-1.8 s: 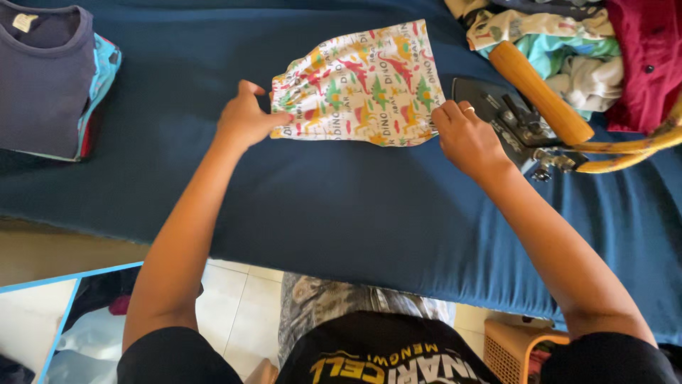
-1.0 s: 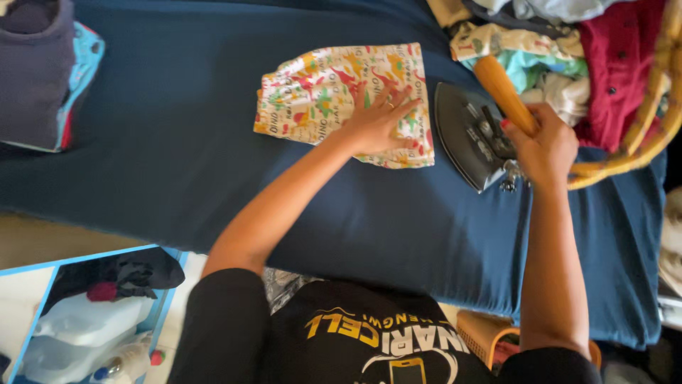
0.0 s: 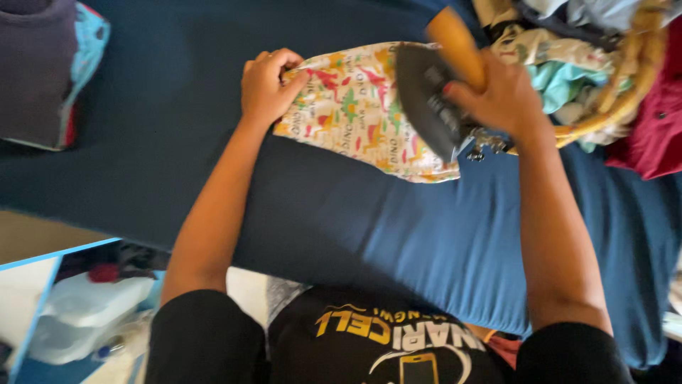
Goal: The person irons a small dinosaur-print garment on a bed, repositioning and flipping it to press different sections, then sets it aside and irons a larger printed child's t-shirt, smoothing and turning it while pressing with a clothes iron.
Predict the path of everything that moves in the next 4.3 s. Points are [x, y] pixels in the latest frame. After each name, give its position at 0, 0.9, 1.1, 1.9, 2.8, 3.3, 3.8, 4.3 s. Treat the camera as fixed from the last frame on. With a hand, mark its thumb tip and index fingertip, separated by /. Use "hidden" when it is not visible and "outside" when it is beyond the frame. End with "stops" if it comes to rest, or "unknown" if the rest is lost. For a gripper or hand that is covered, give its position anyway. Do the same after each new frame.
black iron with wooden handle: [442, 96] [361, 99] [359, 98] [455, 95] [392, 118] [364, 99] [425, 159] [449, 112]
left hand: [308, 76]/[301, 66] [294, 70]/[288, 51] [289, 72]/[284, 47] [282, 84]/[294, 83] [287, 83]/[297, 74] [289, 78]/[293, 79] [289, 76]/[292, 76] [289, 69]/[290, 74]
right hand: [448, 92]/[478, 72] [366, 81]/[387, 63] [363, 78]/[376, 59] [478, 72]/[494, 62] [414, 99]/[415, 76] [380, 77]/[374, 51] [451, 144]/[469, 139] [478, 101]/[484, 83]

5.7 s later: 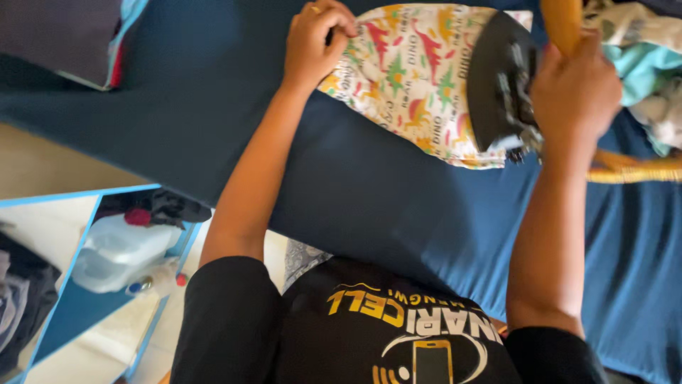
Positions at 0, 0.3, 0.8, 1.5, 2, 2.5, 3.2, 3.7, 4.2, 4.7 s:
dinosaur-print shorts: [421, 77] [421, 71] [423, 76] [425, 76] [427, 77] [424, 77] [426, 79] [434, 69] [427, 78] [428, 78]
black iron with wooden handle: [517, 80] [473, 105] [417, 81] [422, 90] [536, 68] [487, 94] [417, 61] [431, 114] [522, 85] [494, 136]
left hand: [343, 31]/[345, 33] [333, 27]/[343, 28] [315, 23]/[325, 18] [341, 40]/[342, 1] [342, 40]/[361, 40] [342, 39]/[357, 37] [343, 32]/[350, 17] [344, 33]/[348, 30] [345, 32]/[346, 33] [339, 35]/[344, 35]
right hand: [549, 53]/[578, 55] [502, 91]/[527, 76] [411, 68]/[443, 30] [427, 72]/[459, 49] [571, 32]/[612, 30] [500, 67]/[542, 63] [413, 28]/[456, 14] [447, 100]/[464, 75] [562, 68]/[609, 34] [527, 133]/[536, 110]

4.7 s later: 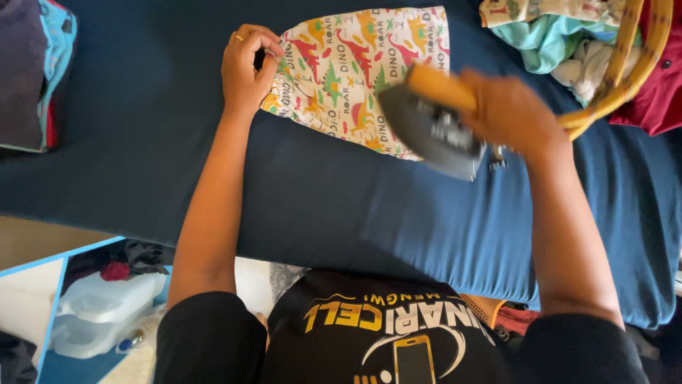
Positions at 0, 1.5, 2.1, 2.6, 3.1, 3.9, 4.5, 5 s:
dinosaur-print shorts: [362, 80] [359, 80] [367, 79] [359, 82] [362, 84] [361, 79] [333, 80] outside
black iron with wooden handle: [437, 123] [346, 79] [351, 92] [427, 94] [460, 109] [536, 142] stops
left hand: [271, 55]/[276, 54] [255, 40]/[266, 42] [283, 48]/[275, 45] [289, 50]/[273, 43] [277, 49]/[265, 43] [291, 81]/[275, 52] [258, 71]/[253, 46] outside
right hand: [465, 114]/[467, 91] [369, 57]/[363, 31] [379, 73]/[384, 41] [463, 70]/[481, 51] unknown

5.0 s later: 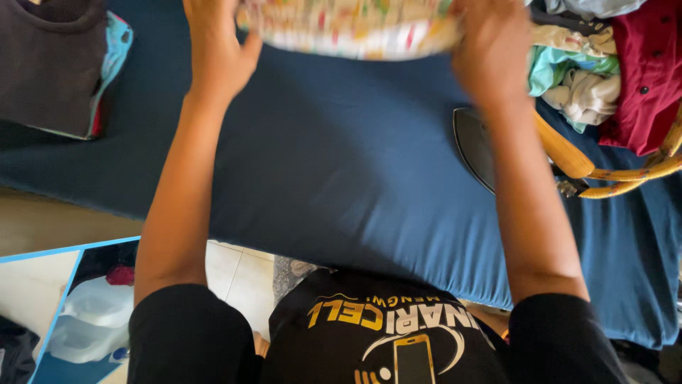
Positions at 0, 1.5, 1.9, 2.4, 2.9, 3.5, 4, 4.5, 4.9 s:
dinosaur-print shorts: [352, 23] [358, 108] [352, 105] [348, 101] [354, 111] [347, 112] [366, 105] [368, 95] [360, 102]
black iron with wooden handle: [533, 155] [533, 155] [533, 155] [499, 149] [438, 120] [398, 96] [348, 109] [360, 137] [416, 86]
left hand: [255, 25]/outside [287, 122]/[287, 118] [334, 112]/[328, 73] [395, 151]/[397, 96] [354, 130]/[345, 90] [281, 118]/[291, 88] [287, 116]/[296, 76] [288, 108]/[301, 83] [292, 108]/[305, 99]
right hand: [473, 38]/[463, 17] [415, 168]/[428, 158] [456, 149]/[472, 135] [525, 134]/[539, 139] [452, 105]/[477, 104] [404, 75]/[435, 78] [353, 89]/[384, 81] [367, 128]/[386, 105] [424, 53]/[457, 58]

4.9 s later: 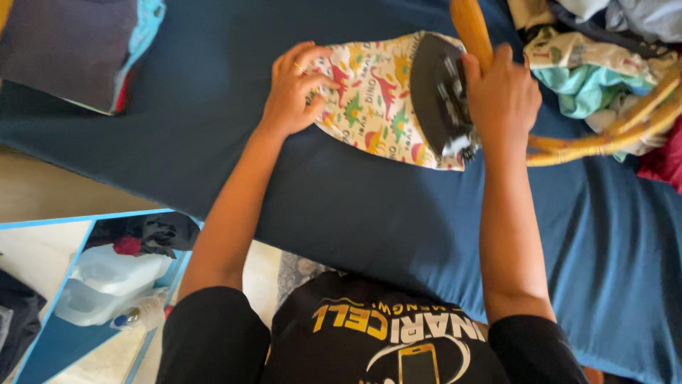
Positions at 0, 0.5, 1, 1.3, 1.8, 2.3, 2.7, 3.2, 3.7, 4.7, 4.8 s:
dinosaur-print shorts: [389, 99] [396, 99] [400, 86] [395, 93] [394, 97] [394, 98] [402, 95] [402, 87] [406, 96] [394, 99] [397, 96]
black iron with wooden handle: [453, 91] [385, 96] [395, 134] [453, 112] [458, 98] [398, 87] [378, 92] [402, 134] [484, 96] [384, 82] [383, 73]
left hand: [318, 96]/[333, 89] [313, 92]/[318, 48] [318, 84]/[329, 52] [319, 85]/[337, 64] [320, 90]/[334, 63] [317, 90]/[325, 56] [322, 92]/[326, 50] [318, 91]/[332, 69] [325, 96]/[338, 71] [315, 93]/[315, 52] [315, 92]/[318, 54]
right hand: [462, 55]/[495, 65] [384, 79]/[417, 73] [399, 121]/[421, 103] [472, 92]/[506, 91] [482, 84]/[508, 74] [405, 73]/[428, 54] [380, 79]/[414, 68] [415, 122]/[439, 104] [505, 76]/[542, 66] [390, 64]/[420, 44] [387, 48]/[417, 30]

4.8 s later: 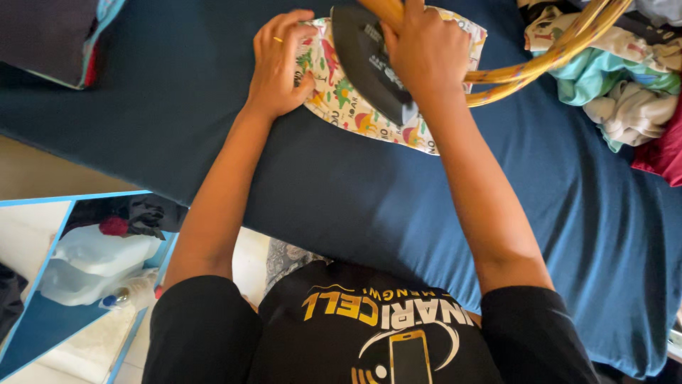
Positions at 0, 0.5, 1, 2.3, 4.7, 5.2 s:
dinosaur-print shorts: [392, 80] [398, 75] [396, 65] [394, 79] [389, 61] [436, 44]
black iron with wooden handle: [378, 55] [376, 122] [366, 108] [383, 61] [541, 138] [541, 138]
left hand: [308, 74]/[312, 33] [315, 75]/[320, 40] [306, 59]/[314, 29] [310, 71]/[314, 34] outside outside
right hand: [383, 29]/[415, 11] [391, 117]/[407, 97] [380, 93]/[394, 64] [403, 41]/[423, 26] [459, 106]/[457, 94] [524, 51]/[541, 32]

